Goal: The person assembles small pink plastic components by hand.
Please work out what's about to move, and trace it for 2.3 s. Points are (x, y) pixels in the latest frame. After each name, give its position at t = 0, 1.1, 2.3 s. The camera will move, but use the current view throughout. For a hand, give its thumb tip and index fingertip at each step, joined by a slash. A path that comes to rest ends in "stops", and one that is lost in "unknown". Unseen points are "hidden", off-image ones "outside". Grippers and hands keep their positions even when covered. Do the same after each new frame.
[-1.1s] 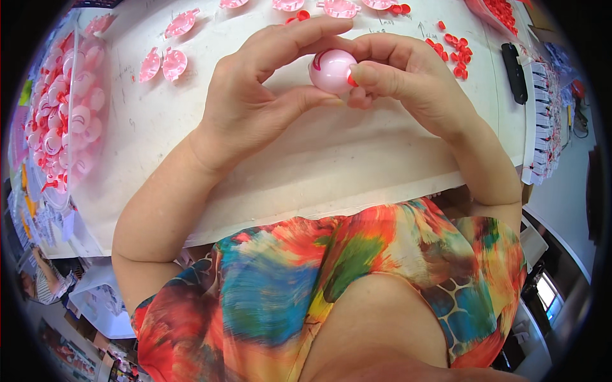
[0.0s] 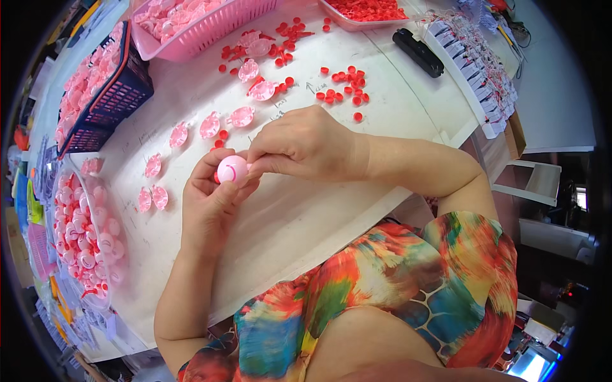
pink plastic ball: (232, 170) (217, 163) (238, 167)
small red cap: hidden (251, 86) (256, 154)
left hand: (232, 173)/(231, 145) (213, 165)/(224, 137) (222, 164)/(247, 146)
right hand: (259, 167)/(260, 156) (263, 89)/(249, 76) (271, 153)/(256, 145)

